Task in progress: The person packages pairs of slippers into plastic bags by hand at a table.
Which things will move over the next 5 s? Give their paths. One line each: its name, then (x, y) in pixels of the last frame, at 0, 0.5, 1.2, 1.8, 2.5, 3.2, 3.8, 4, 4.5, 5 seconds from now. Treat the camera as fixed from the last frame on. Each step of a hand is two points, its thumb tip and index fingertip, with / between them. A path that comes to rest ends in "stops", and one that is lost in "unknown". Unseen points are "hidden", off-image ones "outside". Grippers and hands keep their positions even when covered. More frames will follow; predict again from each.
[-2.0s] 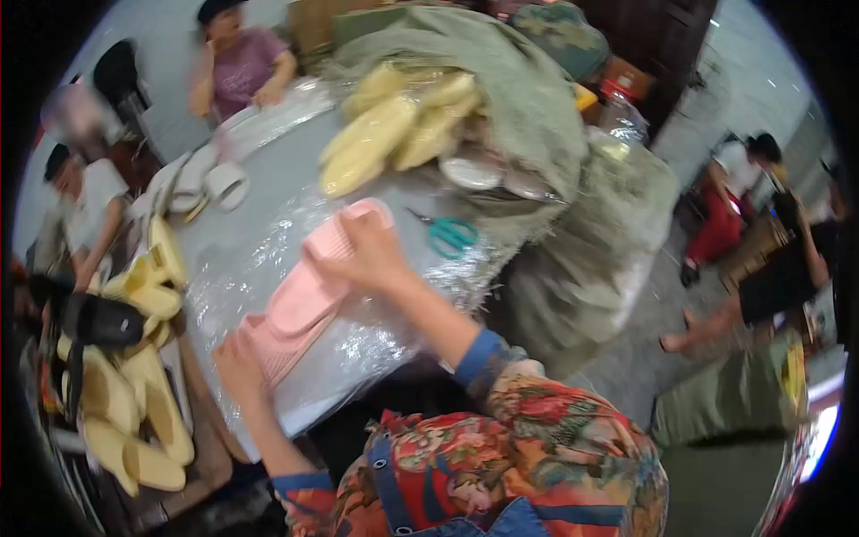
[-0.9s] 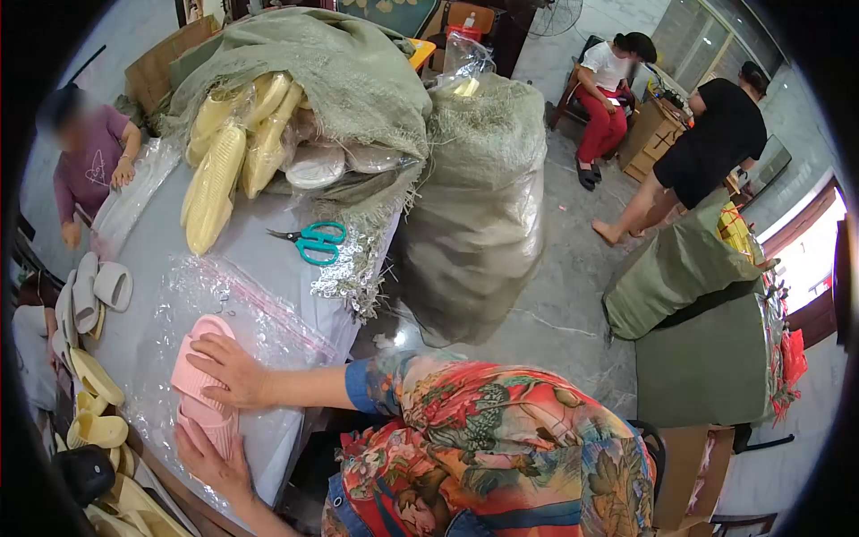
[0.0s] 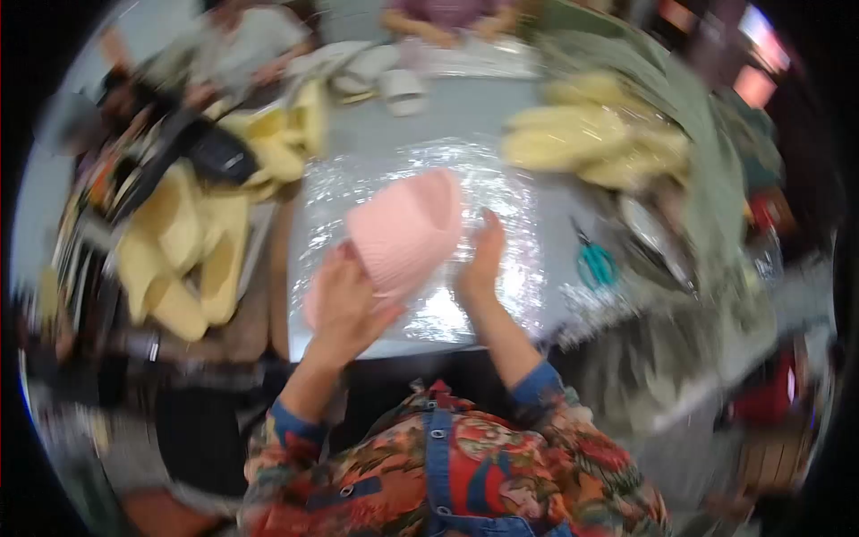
pair of pink slippers: (389, 244) (131, 346) (110, 268) (125, 310) stops
left hand: (393, 305)/(382, 269) (203, 374)/(161, 370) (128, 291)/(123, 293) (151, 348)/(146, 343) (322, 318)/(314, 302) (359, 319)/(354, 305) (357, 318)/(353, 306) (357, 319)/(352, 307) (357, 316)/(355, 305) (357, 320)/(348, 306)
right hand: (477, 235)/(486, 213) (469, 230)/(463, 221) (447, 240)/(444, 239) (422, 257)/(427, 245) (627, 331)/(590, 320) (746, 530)/outside outside/(386, 536) unknown

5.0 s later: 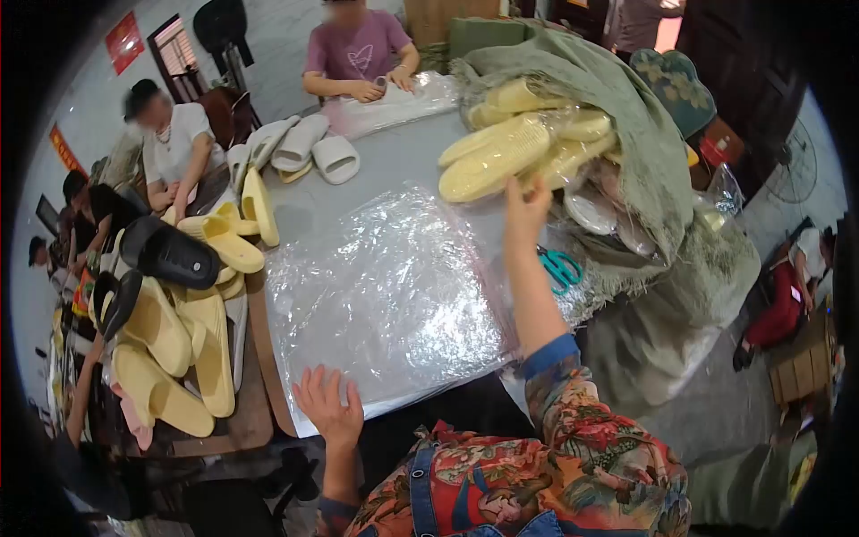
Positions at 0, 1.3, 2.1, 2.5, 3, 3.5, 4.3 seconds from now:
yellow slipper: (494, 161) (494, 161) (494, 161) (348, 336) (355, 332) (387, 346) (395, 323)
yellow slipper: (483, 141) (483, 141) (483, 141) (403, 292) (405, 286) (416, 282) (365, 266)
clear plastic bag: (499, 158) (372, 319) (366, 336) (378, 334) (372, 328) (385, 338) (369, 317)
left hand: (348, 386)/(336, 375) (335, 389)/(319, 372) (401, 420)/(398, 415) (439, 420)/(420, 408) (397, 394)/(392, 393) (476, 433)/(473, 428) (331, 414)/(323, 411)
right hand: (511, 179)/(536, 177) (477, 287)/(466, 266) (477, 366)/(475, 373) (455, 384)/(450, 367) (451, 365)/(448, 342) (379, 328)/(383, 298) (370, 303)/(346, 299)

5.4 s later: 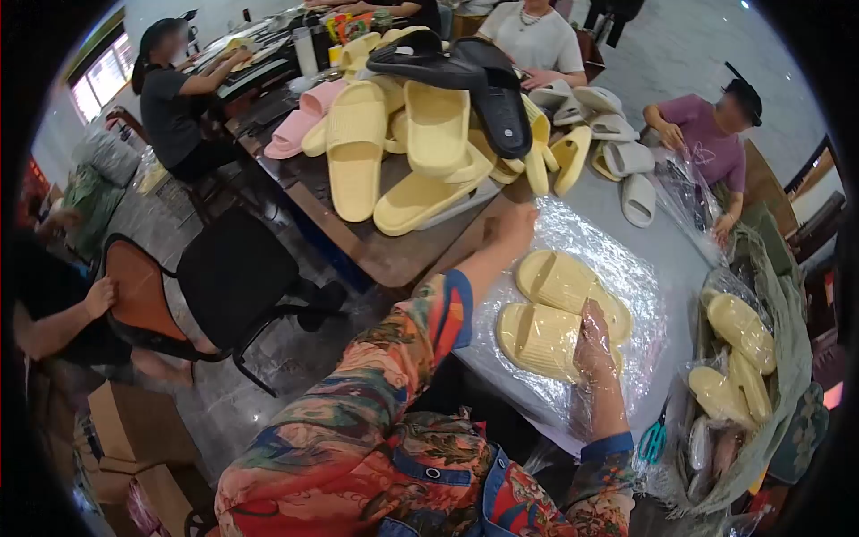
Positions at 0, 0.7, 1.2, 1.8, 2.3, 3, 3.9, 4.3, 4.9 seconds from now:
yellow slipper: (553, 344) (567, 353) (710, 368) (363, 382) (596, 365) (549, 328) (549, 320) stops
yellow slipper: (570, 291) (590, 300) (758, 351) (402, 294) (641, 371) (599, 327) (593, 334) stops
clear plastic bag: (570, 315) (569, 323) (578, 332) (592, 332) (568, 316) stops
left hand: (536, 215)/(529, 219) (536, 312)/(535, 266) (532, 343)/(538, 281) (530, 340)/(537, 282) (534, 337)/(540, 279) (516, 307)/(530, 265) (580, 387)/(585, 381) (579, 384)/(583, 379) (575, 383)/(580, 374)
right hand: (574, 322)/(576, 304) (599, 321)/(594, 309) (728, 379)/(741, 369) (407, 349)/(418, 341) (627, 357)/(632, 366) (579, 322)/(595, 317) (597, 380)/(600, 378) (590, 377)/(596, 376) (583, 380)/(590, 378)

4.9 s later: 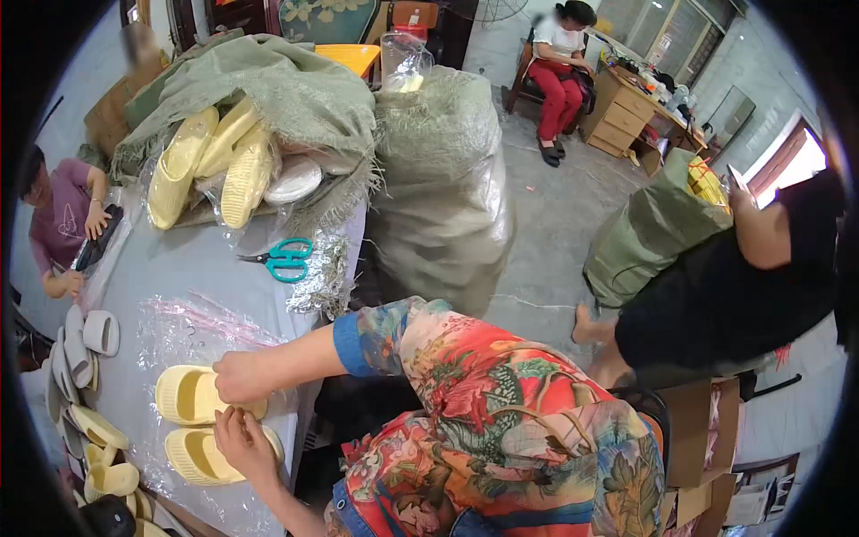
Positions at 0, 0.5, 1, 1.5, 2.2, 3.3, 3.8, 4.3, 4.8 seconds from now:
left hand: (246, 418)/(238, 413) (247, 418)/(237, 413) (246, 423)/(234, 411) (246, 425)/(231, 411) (242, 424)/(229, 415) (242, 418)/(236, 415) (241, 418)/(236, 415) (242, 430)/(239, 428) (215, 488)/(189, 488)
right hand: (244, 399)/(241, 389) (243, 396)/(241, 387) (248, 412)/(248, 400) (248, 418)/(247, 412) (248, 416)/(246, 407) (231, 365)/(230, 356) (292, 328)/(295, 322) (198, 440)/(201, 437) (204, 454)/(193, 434)

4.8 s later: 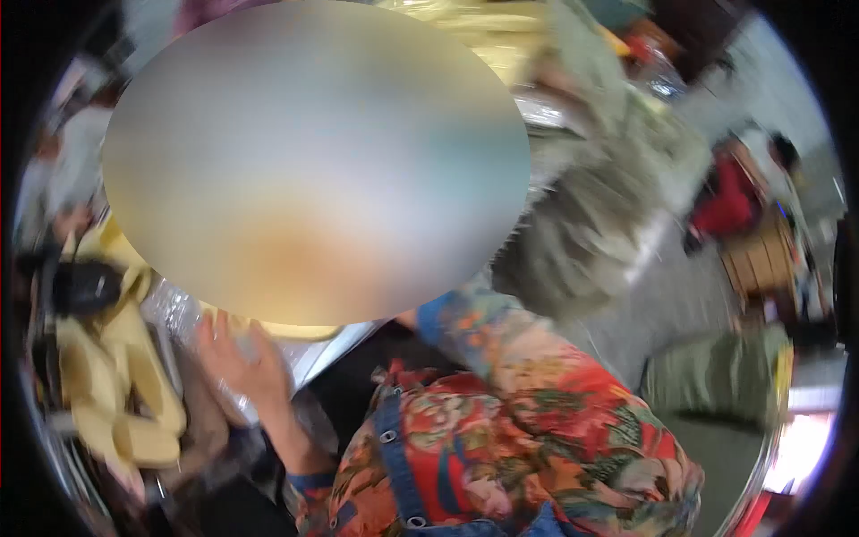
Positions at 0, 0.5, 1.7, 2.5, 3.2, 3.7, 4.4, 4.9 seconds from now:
yellow slipper: (290, 237) (261, 240) (283, 230) stops
teal-handled scissors: (473, 160) (473, 160) (473, 160) (473, 160) (460, 160) (440, 151) (314, 250) (355, 196)
left hand: (249, 326)/(219, 309) (210, 329)/(189, 311) (260, 316)/(211, 309) (259, 326)/(220, 315) (278, 303)/(269, 298) (275, 310)/(268, 297) (243, 280)/(237, 282) (268, 308)/(263, 306)
right hand: (257, 281)/(258, 254) (258, 279)/(257, 254) (267, 266)/(261, 247) (352, 232)/(351, 224) (479, 161)/(475, 153) (462, 163)/(446, 129) (337, 259)/(302, 222) (361, 199)/(344, 165)

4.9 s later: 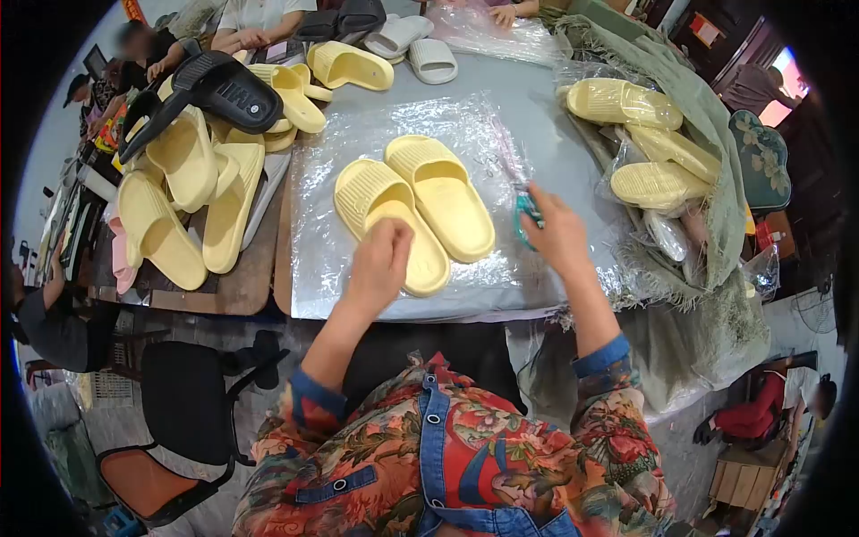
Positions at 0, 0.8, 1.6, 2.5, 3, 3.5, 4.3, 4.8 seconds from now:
yellow slipper: (391, 224) (391, 224) (396, 214) (399, 200) (392, 200) (377, 197) (57, 222) (123, 224)
yellow slipper: (440, 195) (440, 195) (529, 149) (561, 173) (457, 185) (441, 192) (53, 209) (119, 203)
teal-handled scissors: (526, 212) (596, 223) stops
left hand: (409, 238)/(405, 234) (353, 237)/(344, 209) (381, 203)/(334, 188) (359, 183)/(337, 182) (377, 199)/(361, 168) (406, 234)/(413, 207) (76, 219)/(65, 226) (119, 234)/(111, 229)
right hand: (525, 217)/(529, 185) (439, 172)/(430, 124) (557, 116)/(576, 108) (583, 152)/(614, 140) (434, 162)/(483, 144) (481, 178)/(495, 153) (493, 226)/(503, 203) (494, 229)/(504, 207)

